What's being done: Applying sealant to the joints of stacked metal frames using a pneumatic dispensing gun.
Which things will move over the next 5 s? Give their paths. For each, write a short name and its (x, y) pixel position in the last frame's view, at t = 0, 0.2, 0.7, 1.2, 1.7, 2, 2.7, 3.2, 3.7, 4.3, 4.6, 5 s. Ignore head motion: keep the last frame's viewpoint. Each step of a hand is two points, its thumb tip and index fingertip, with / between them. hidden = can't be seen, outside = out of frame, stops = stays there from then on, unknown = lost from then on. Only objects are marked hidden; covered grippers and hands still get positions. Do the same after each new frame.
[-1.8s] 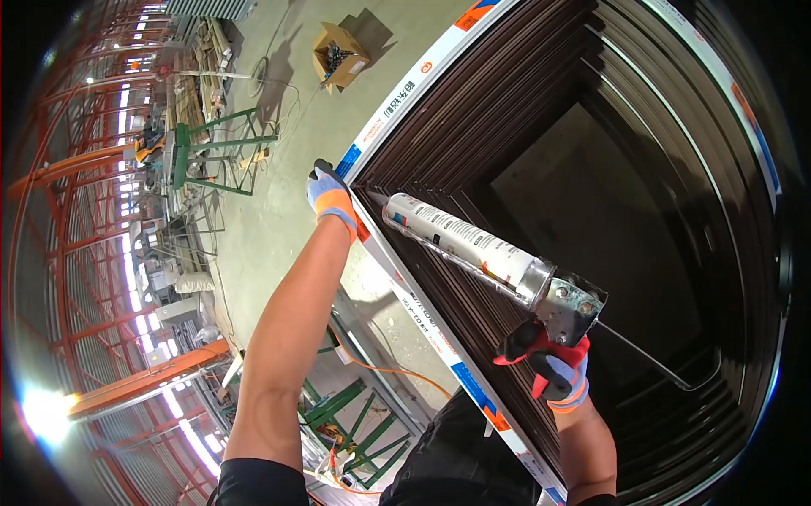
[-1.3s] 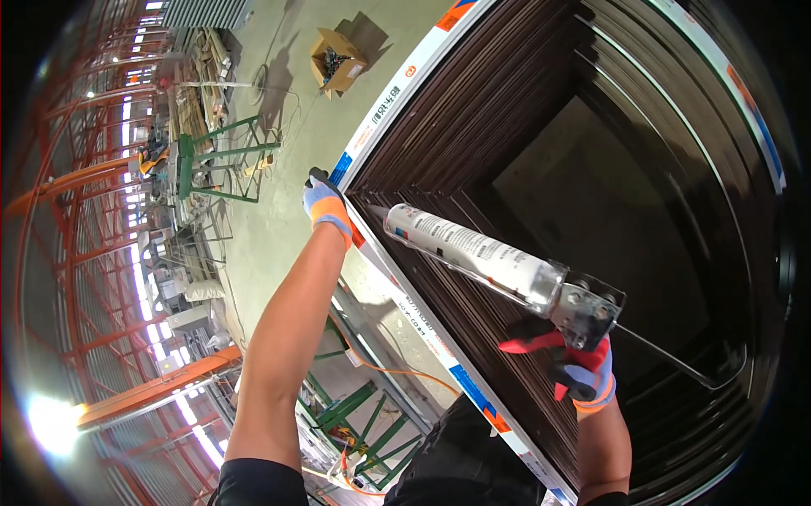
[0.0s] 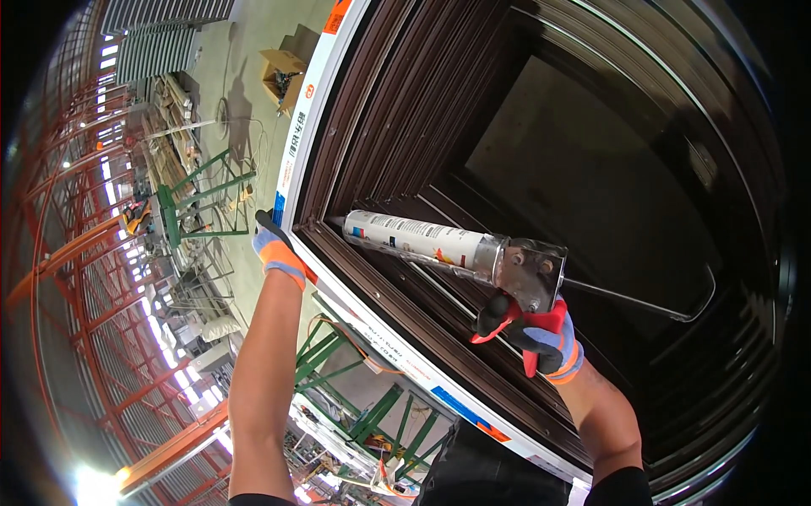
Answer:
caulking gun with white sealant cartridge and red handle: (471, 256) (473, 258) (472, 259) (473, 262) (472, 259) (492, 278) (619, 225) (613, 48) (606, 38) (585, 35) (591, 41) (588, 43)
left hand: (256, 207)/(285, 209) (255, 208)/(283, 206) (257, 206)/(286, 209) (261, 206)/(287, 208) (262, 203)/(286, 206) (275, 201)/(291, 197) (347, 18)/(325, 8) (393, 13)/outside stops
right hand: (518, 337)/(498, 279) (519, 341)/(501, 282) (517, 341)/(499, 294) (514, 348)/(505, 287) (527, 351)/(505, 295) (530, 386)/(511, 334) (553, 377)/(577, 330) (596, 229)/(574, 187) (575, 185)/(584, 129) (544, 171)/(554, 121) (554, 175)/(562, 131) (547, 171)/(548, 142)

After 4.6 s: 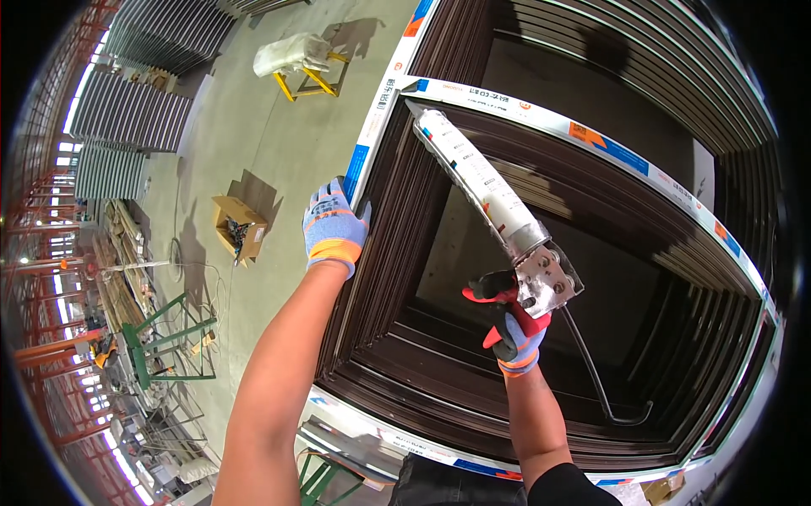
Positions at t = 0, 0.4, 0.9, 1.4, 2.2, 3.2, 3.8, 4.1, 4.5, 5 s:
caulking gun with white sealant cartridge and red handle: (509, 218) (508, 221) (509, 221) (513, 229) (504, 257) (456, 246) (456, 247) (457, 250) (461, 245) (468, 252)
right hand: (500, 312)/(500, 285) (496, 313)/(493, 295) (498, 317)/(510, 276) (499, 319)/(499, 299) (495, 342)/(509, 301) (468, 307)/(472, 274) (465, 308)/(470, 275) (466, 310)/(470, 285) (471, 305)/(476, 285) (473, 317)/(479, 295)

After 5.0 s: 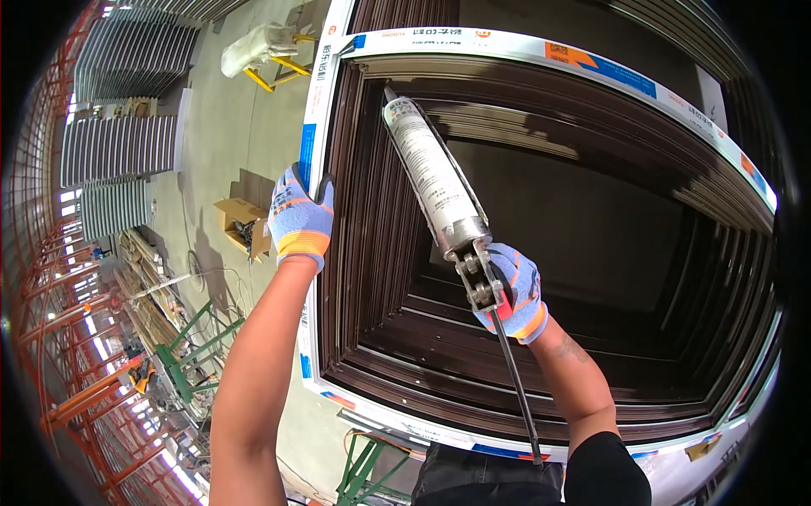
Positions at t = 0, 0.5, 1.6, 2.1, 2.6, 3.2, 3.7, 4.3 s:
caulking gun with white sealant cartridge and red handle: (454, 218) (470, 196) outside outside outside outside outside (282, 480)
left hand: (325, 176)/(290, 166) (334, 180)/(297, 168) (349, 179)/(307, 157) (288, 353)/(262, 347) (419, 408)/(407, 395) (422, 456)/(423, 452) (424, 461)/(428, 460) (308, 391)/(312, 391)
right hand: (470, 291)/(474, 266) (480, 291)/(483, 259) outside outside outside outside outside outside/(314, 498)

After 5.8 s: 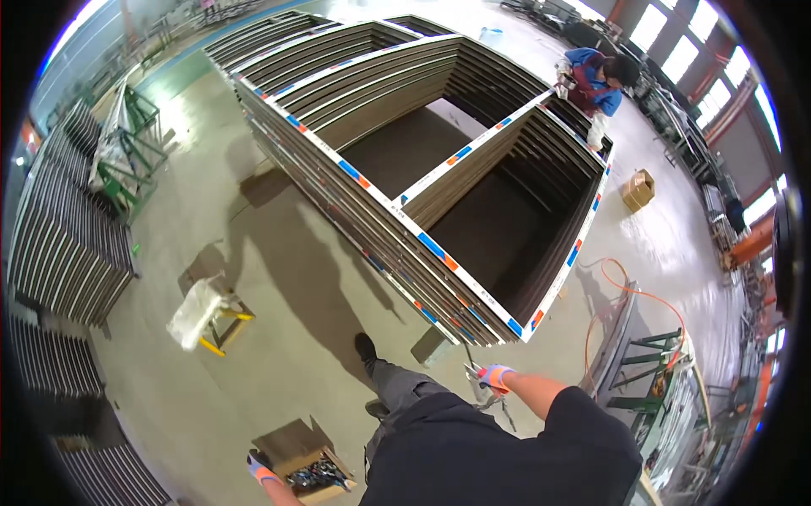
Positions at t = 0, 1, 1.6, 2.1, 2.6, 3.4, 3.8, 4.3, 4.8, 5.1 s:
caulking gun with white sealant cartridge and red handle: (485, 392) (364, 265) (332, 255) (300, 191) (262, 160) (148, 136) (114, 154) (101, 171) (89, 181) (74, 202)
left hand: (250, 446)/(257, 447) (222, 347)/(231, 354) (190, 246)/(191, 248) (181, 273)/(184, 277) (164, 241)/(163, 248) (149, 141)/(153, 144) (121, 147)/(123, 149) (107, 166)/(108, 167) (90, 177)/(92, 177) (76, 197)/(79, 198)
right hand: (480, 384)/(493, 391) (366, 274)/(374, 278) (331, 261)/(333, 265) (302, 198)/(310, 201) (260, 163)/(263, 164) (155, 134)/(154, 133) (120, 152)/(119, 152) (105, 163)/(105, 163) (98, 163)/(96, 163) (145, 150)/(147, 150)

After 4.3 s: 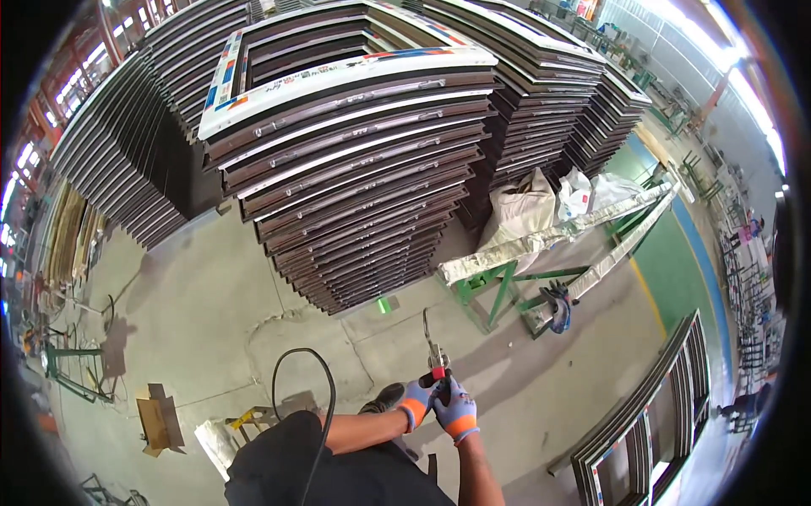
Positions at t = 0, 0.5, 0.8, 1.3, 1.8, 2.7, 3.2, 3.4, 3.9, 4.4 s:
caulking gun with white sealant cartridge and red handle: (437, 361) (419, 318) (376, 265) (362, 261) (328, 244) hidden hidden hidden hidden hidden
left hand: (443, 381)/(446, 375) (425, 329)/(429, 328) (386, 274)/(389, 276) (372, 268)/(372, 271) (331, 285)/(324, 282) (473, 488)/(471, 487) outside outside outside outside
right hand: (434, 398)/(446, 381) (428, 391)/(444, 365) (456, 455)/(465, 447) outside outside outside outside outside outside outside

